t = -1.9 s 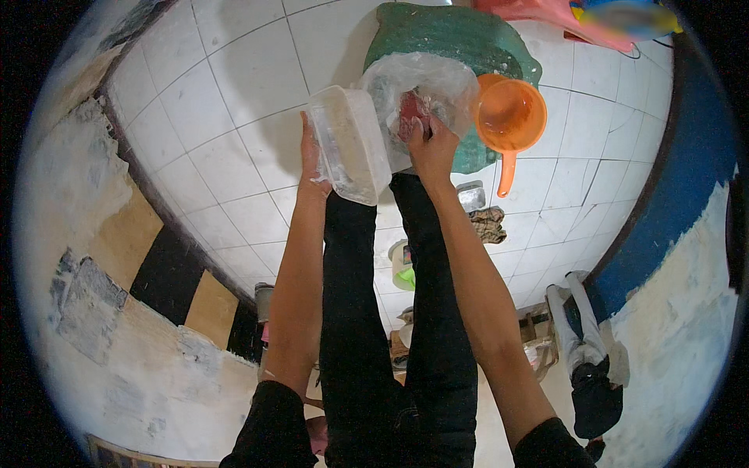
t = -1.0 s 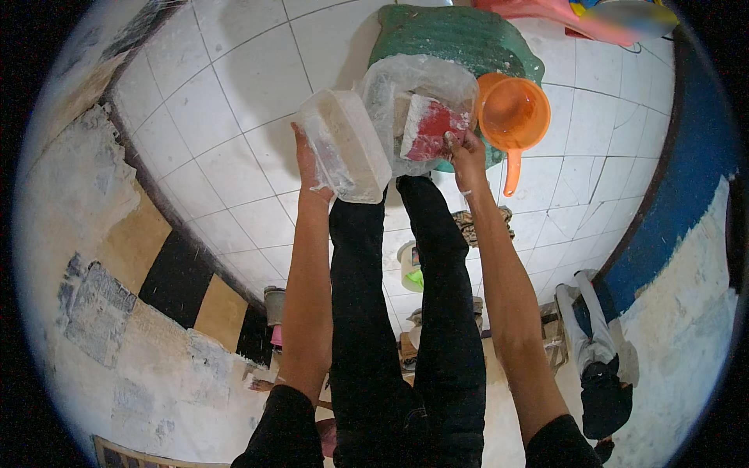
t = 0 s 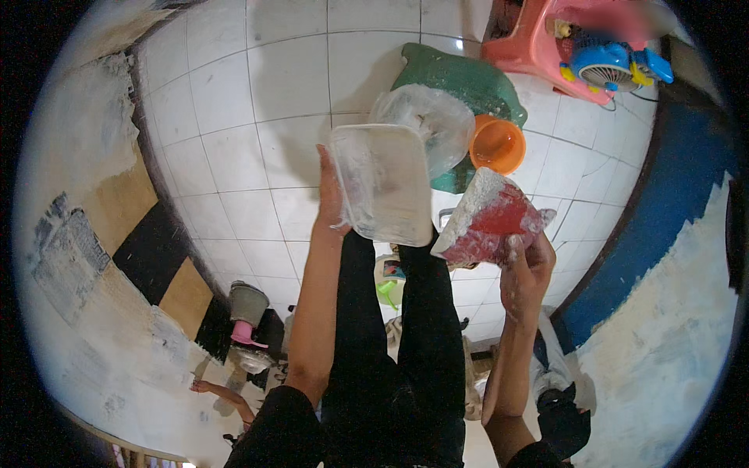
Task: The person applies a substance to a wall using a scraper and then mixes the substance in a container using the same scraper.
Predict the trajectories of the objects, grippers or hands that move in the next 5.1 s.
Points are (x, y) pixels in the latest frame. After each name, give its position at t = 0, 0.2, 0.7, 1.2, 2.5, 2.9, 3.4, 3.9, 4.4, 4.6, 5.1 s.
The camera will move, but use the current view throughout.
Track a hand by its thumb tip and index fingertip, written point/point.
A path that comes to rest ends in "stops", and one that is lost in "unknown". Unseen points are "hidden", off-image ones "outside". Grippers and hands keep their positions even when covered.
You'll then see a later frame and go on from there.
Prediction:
clear rectangular plastic container: (382, 184) (438, 185) (483, 188) (452, 169) (444, 135) (450, 140) (456, 144) (459, 149) (458, 148) (450, 150) (452, 158)
red plastic scraper: (491, 220) (487, 226) (463, 203) (473, 169) (461, 136) (465, 140) (471, 144) (471, 150) (470, 148) (463, 150) (461, 158)
orange water dipper: (497, 146) (497, 146) (497, 146) (497, 146) (541, 179) (538, 181) (537, 183) (538, 184) (539, 186) (540, 184) (528, 187)
left hand: (316, 148)/(365, 140) (357, 144)/(409, 134) (382, 146)/(444, 146) (379, 132)/(423, 118) (393, 106)/(422, 103) (399, 111)/(429, 107) (409, 112)/(438, 111) (413, 117)/(438, 116) (408, 116)/(435, 116) (400, 119)/(430, 116) (405, 128)/(430, 126)
right hand: (510, 234)/(508, 215) (499, 250)/(501, 236) (480, 243)/(486, 224) (539, 180)/(532, 182) (517, 215)/(516, 216) (517, 216)/(521, 212) (518, 219)/(520, 216) (516, 221)/(523, 216) (517, 222)/(520, 221) (517, 223)/(518, 221) (510, 225)/(514, 222)

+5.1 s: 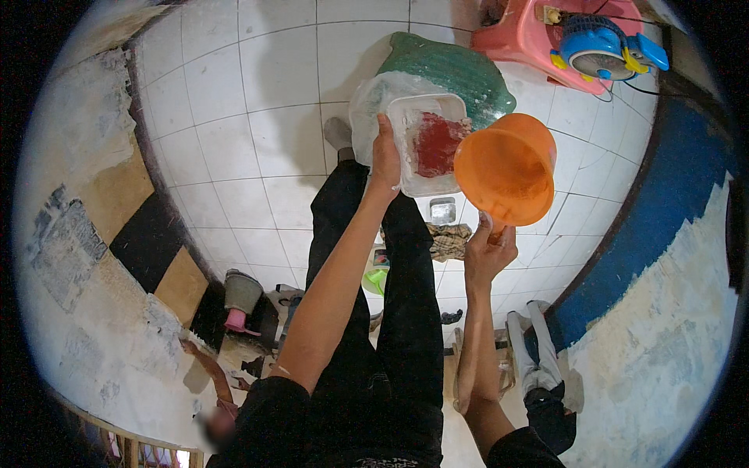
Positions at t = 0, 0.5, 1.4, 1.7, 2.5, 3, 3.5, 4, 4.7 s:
clear rectangular plastic container: (428, 144) (428, 143) (426, 145) (417, 145) (366, 185) (374, 240) (406, 384) outside hidden
red plastic scraper: (438, 144) (437, 143) (437, 145) (431, 145) (383, 187) (391, 239) (453, 378) outside hidden
orange water dipper: (504, 172) (506, 170) (504, 173) (515, 171) (472, 125) (499, 133) stops
left hand: (377, 114)/(406, 112) (375, 114)/(406, 110) (376, 117)/(406, 113) (360, 119)/(395, 116) (311, 163)/(348, 151) (290, 226)/(346, 190) (189, 403)/(283, 310) unknown
right hand: (487, 212)/(492, 209) (490, 210)/(493, 207) (487, 212)/(491, 209) (493, 207)/(484, 218) (475, 150)/(463, 160) (448, 284)/(442, 249) (488, 466)/(512, 438) unknown

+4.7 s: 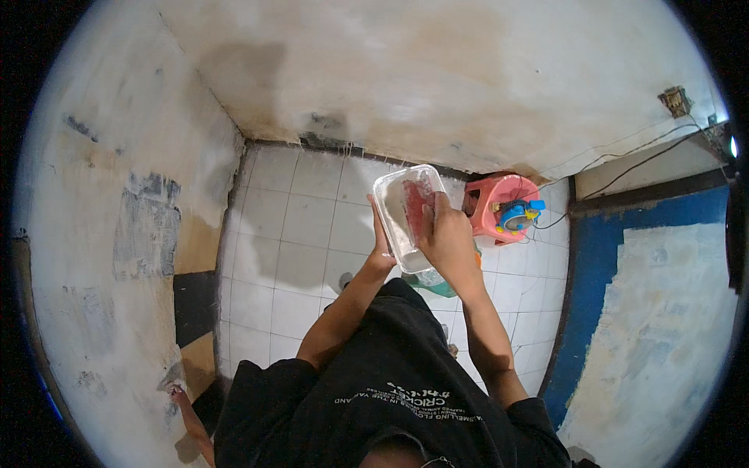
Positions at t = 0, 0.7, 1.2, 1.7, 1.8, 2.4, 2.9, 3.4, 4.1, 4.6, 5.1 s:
clear rectangular plastic container: (413, 218) (346, 149) (336, 112) (309, 102) (305, 99) (276, 102) (264, 109) (259, 109) (253, 116) (273, 127) (277, 133)
red plastic scraper: (419, 208) (324, 132) (318, 95) (285, 80) (282, 81) (267, 83) (251, 94) (248, 102) (247, 101) (249, 101) (236, 106)
left hand: (378, 233)/(397, 179) (306, 136)/(338, 121) (298, 103)/(332, 90) (280, 92)/(308, 81) (276, 91)/(304, 80) (256, 91)/(280, 79) (242, 100)/(272, 86) (240, 100)/(269, 88) (226, 125)/(254, 104) (245, 118)/(273, 108) (257, 128)/(278, 115)
right hand: (422, 213)/(431, 209) (334, 133)/(340, 127) (325, 95)/(331, 91) (290, 82)/(295, 80) (286, 83)/(291, 81) (269, 83)/(274, 79) (255, 91)/(258, 88) (254, 99)/(258, 94) (248, 106)/(253, 99) (241, 118)/(247, 98) (239, 111)/(242, 105)

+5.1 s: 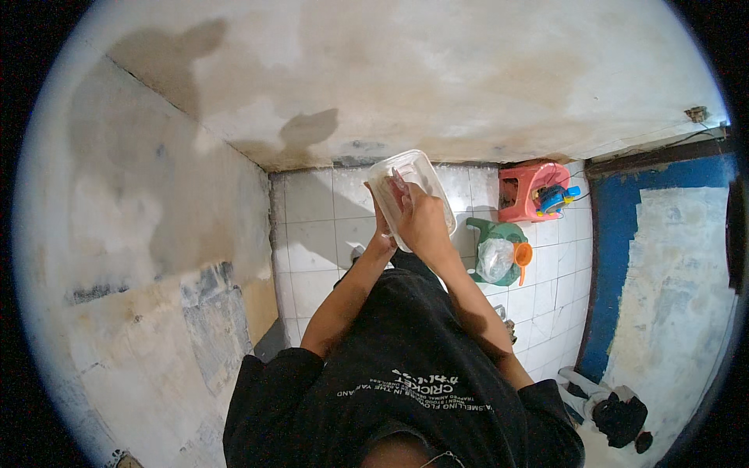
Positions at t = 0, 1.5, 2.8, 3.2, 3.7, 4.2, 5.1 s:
red plastic scraper: (399, 191) (428, 189) (413, 199) (417, 196) (412, 202) (407, 200) (411, 205)
left hand: (374, 192)/(405, 177) (387, 182)/(414, 173) (382, 182)/(416, 172) (377, 181)/(414, 171) (379, 187)/(413, 171) (385, 191)/(405, 171) (380, 183)/(415, 175)
right hand: (412, 201)/(410, 190) (425, 198)/(430, 191) (421, 197)/(430, 196) (418, 197)/(430, 191) (420, 199)/(429, 196) stops

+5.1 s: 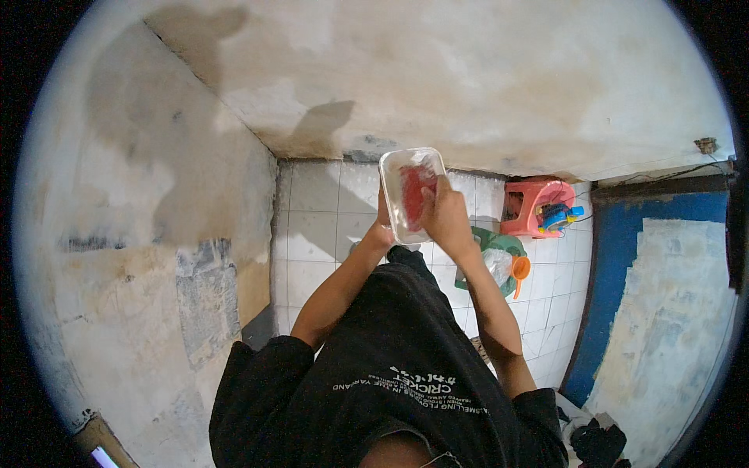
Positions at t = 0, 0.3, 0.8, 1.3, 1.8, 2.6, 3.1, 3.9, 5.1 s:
red plastic scraper: (418, 195) (416, 193) (412, 193) (412, 189) (429, 181) (398, 161) (400, 164) (413, 162) (434, 164)
left hand: (386, 171)/(422, 167) (387, 169)/(422, 164) (380, 168)/(419, 164) (381, 167)/(419, 163) (389, 165)/(425, 161) (393, 162)/(417, 156) (395, 166)/(417, 163) (378, 160)/(408, 152) (391, 207)/(388, 163)
right hand: (426, 190)/(435, 188) (424, 189)/(436, 184) (419, 189)/(429, 184) (418, 190)/(429, 184) (431, 183)/(440, 179) (420, 170)/(417, 154) (422, 179)/(414, 163) (420, 176)/(427, 165) (436, 163)/(441, 155)

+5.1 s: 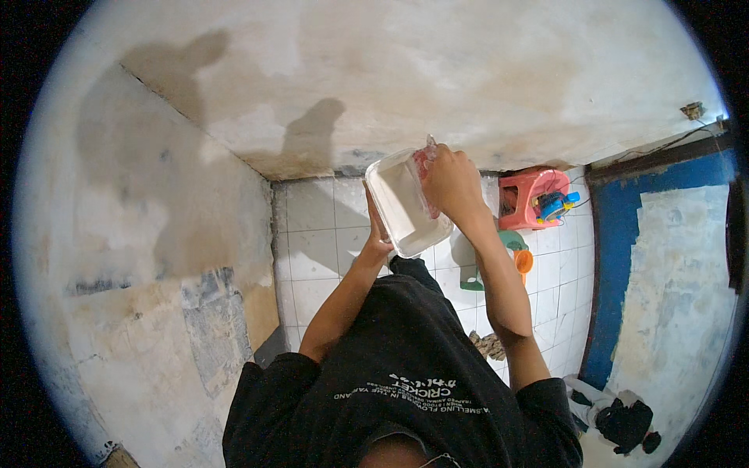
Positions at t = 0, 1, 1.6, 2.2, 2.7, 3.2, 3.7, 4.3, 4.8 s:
red plastic scraper: (426, 173) (410, 189) (396, 211) (391, 197) (416, 176) (405, 176) (404, 176) (409, 167) (410, 172)
left hand: (389, 220)/(381, 175) (398, 235)/(371, 178) (357, 194)/(393, 179) (371, 212)/(382, 183) (377, 192)/(407, 179) (380, 191)/(411, 176) (387, 195)/(412, 177) (377, 187)/(407, 176) (378, 187)/(408, 172)
right hand: (428, 172)/(433, 163) (413, 202)/(411, 189) (407, 221)/(406, 208) (393, 211)/(388, 193) (424, 191)/(426, 187) (413, 186)/(416, 185) (409, 180)/(420, 185) (416, 172)/(425, 175) (409, 176)/(417, 180)

